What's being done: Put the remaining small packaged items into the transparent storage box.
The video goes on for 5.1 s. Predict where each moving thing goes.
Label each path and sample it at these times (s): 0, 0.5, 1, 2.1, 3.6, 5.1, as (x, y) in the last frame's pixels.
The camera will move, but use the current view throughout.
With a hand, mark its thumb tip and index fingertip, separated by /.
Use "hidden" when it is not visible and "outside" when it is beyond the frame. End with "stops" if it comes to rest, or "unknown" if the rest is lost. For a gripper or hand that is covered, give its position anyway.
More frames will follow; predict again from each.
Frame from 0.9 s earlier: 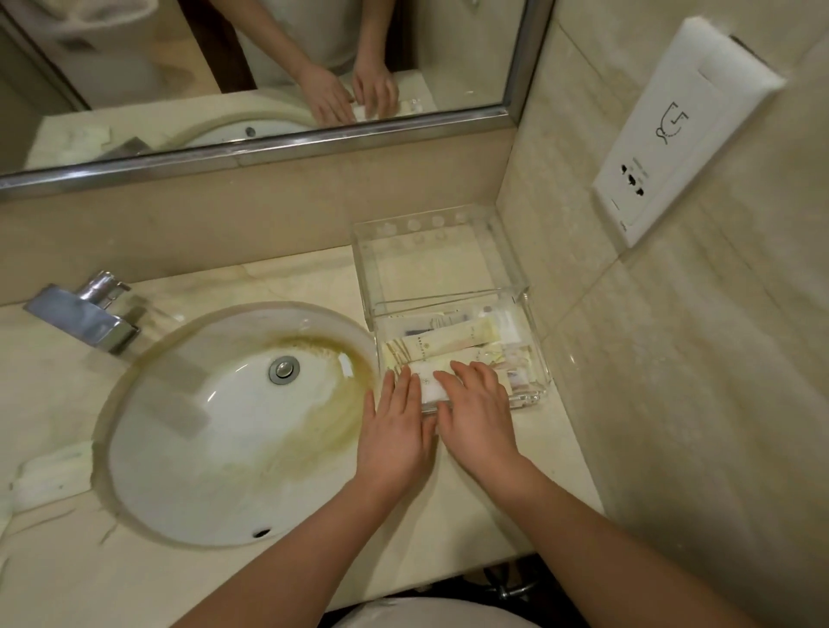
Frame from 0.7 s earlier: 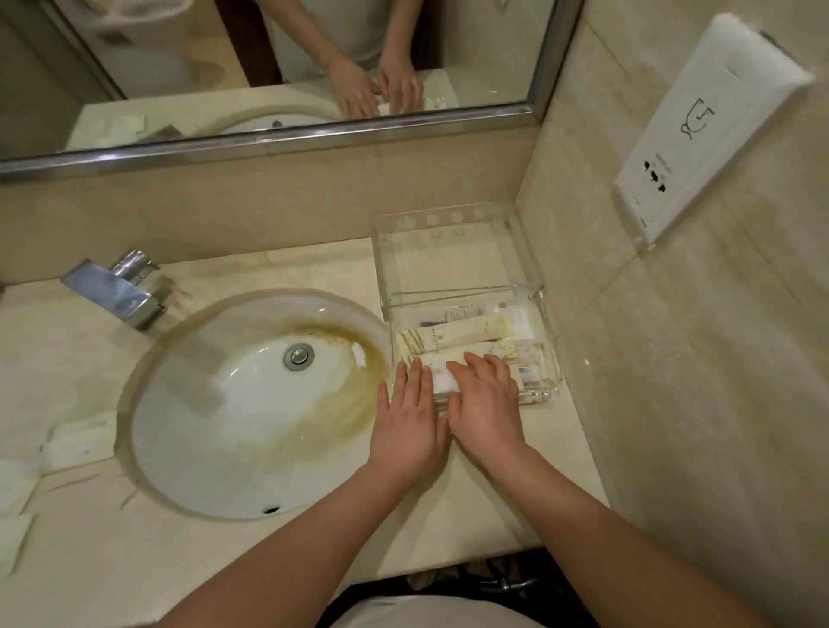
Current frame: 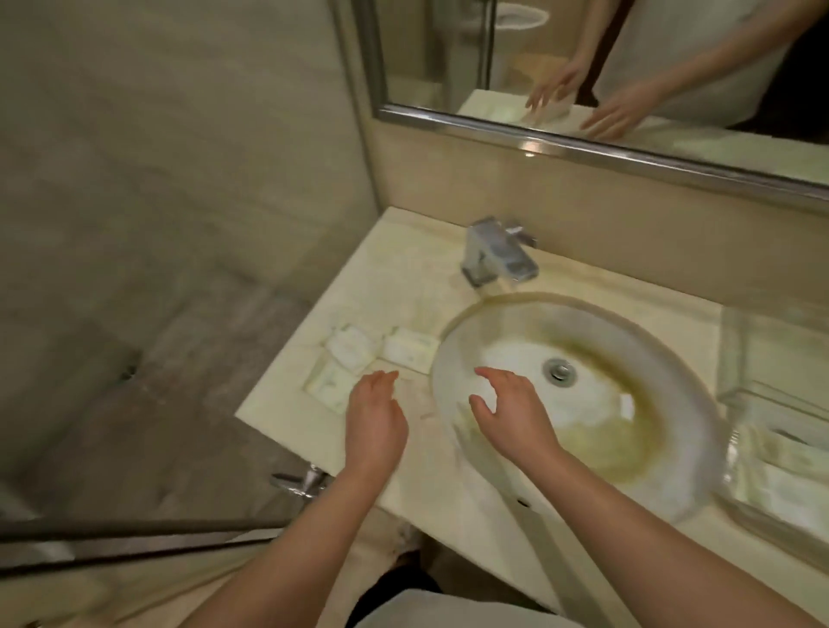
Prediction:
cream striped toiletry packets: (409, 350) (389, 345) (421, 351) outside outside outside
small cream toiletry sachets: (341, 366) (340, 357) (372, 354) (828, 508) outside outside
left hand: (384, 408)/(393, 378) (335, 390)/(347, 324) (368, 364)/(362, 351) (797, 509)/(782, 496) (797, 443)/(801, 455) (817, 478)/(818, 433)
right hand: (476, 396)/(478, 369) (406, 360)/(416, 332) (446, 372)/(439, 368) outside outside outside

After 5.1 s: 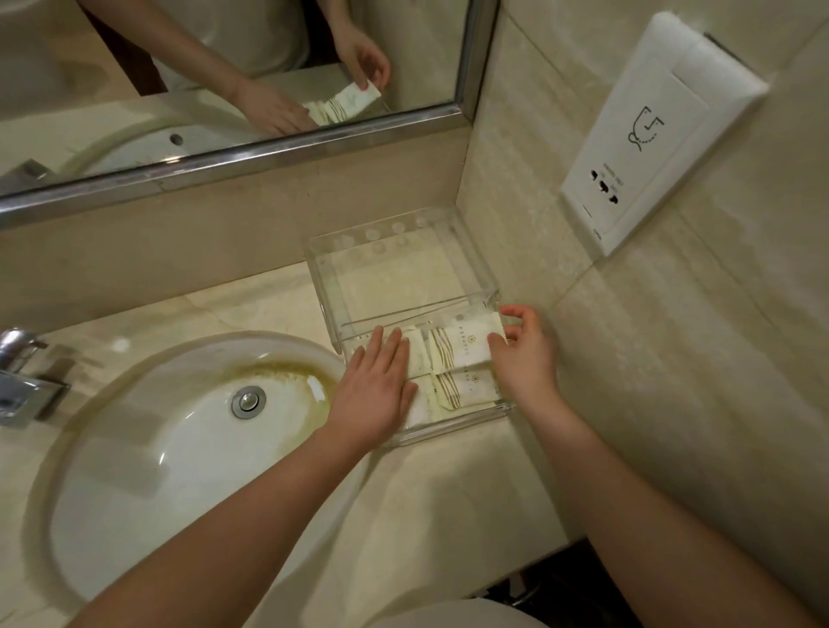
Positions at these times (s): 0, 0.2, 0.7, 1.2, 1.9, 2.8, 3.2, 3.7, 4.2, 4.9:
clear plastic box drawer: (434, 375) (434, 375) (434, 375) (434, 375) (434, 375) (426, 357) (416, 336) (406, 314) (404, 305) (401, 293)
cream striped toiletry packets: (465, 347) (460, 349) (442, 338) (444, 337) (426, 322) stops
small cream toiletry sachets: (407, 363) (403, 362) (384, 355) (383, 355) (350, 306) stops
left hand: (413, 378)/(402, 337) (419, 390)/(401, 342) (431, 394)/(418, 345) (431, 392)/(417, 342) (378, 368)/(367, 335) (354, 389)/(359, 361) (362, 367)/(361, 347) (392, 378)/(341, 332) (381, 366)/(334, 324) (376, 351)/(329, 319)
right hand: (493, 334)/(500, 309) (491, 328)/(494, 306) (479, 331)/(484, 306) (440, 363)/(444, 330) (500, 378)/(511, 353) (513, 371)/(517, 349) (498, 357)/(503, 336) (458, 342)/(502, 316) (462, 321)/(506, 306) (458, 331)/(497, 301)

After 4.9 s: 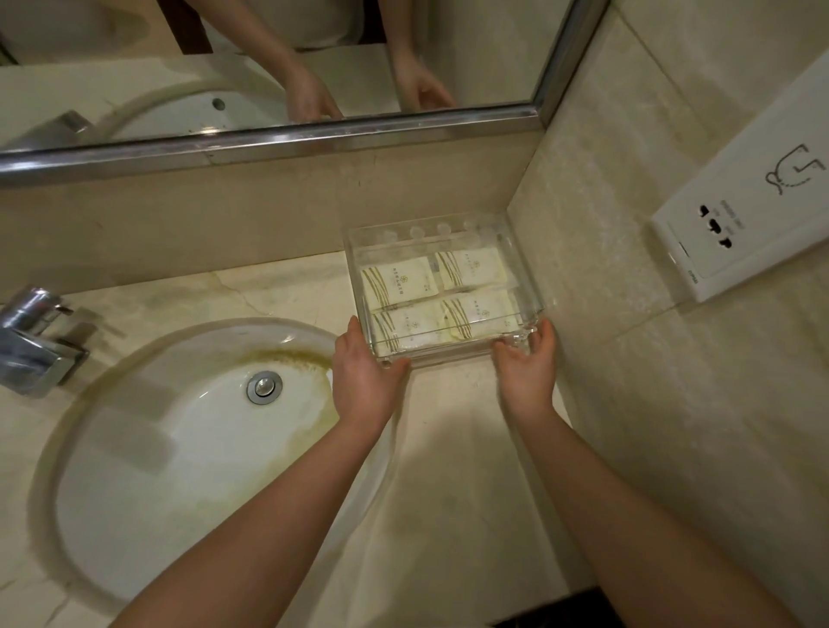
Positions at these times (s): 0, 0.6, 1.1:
clear plastic box drawer: (443, 302) (440, 289) (437, 282)
left hand: (408, 358)/(362, 318) (401, 340)/(370, 317) (400, 338)/(372, 326)
right hand: (494, 347)/(538, 320) (489, 326)/(532, 317) (491, 317)/(535, 316)

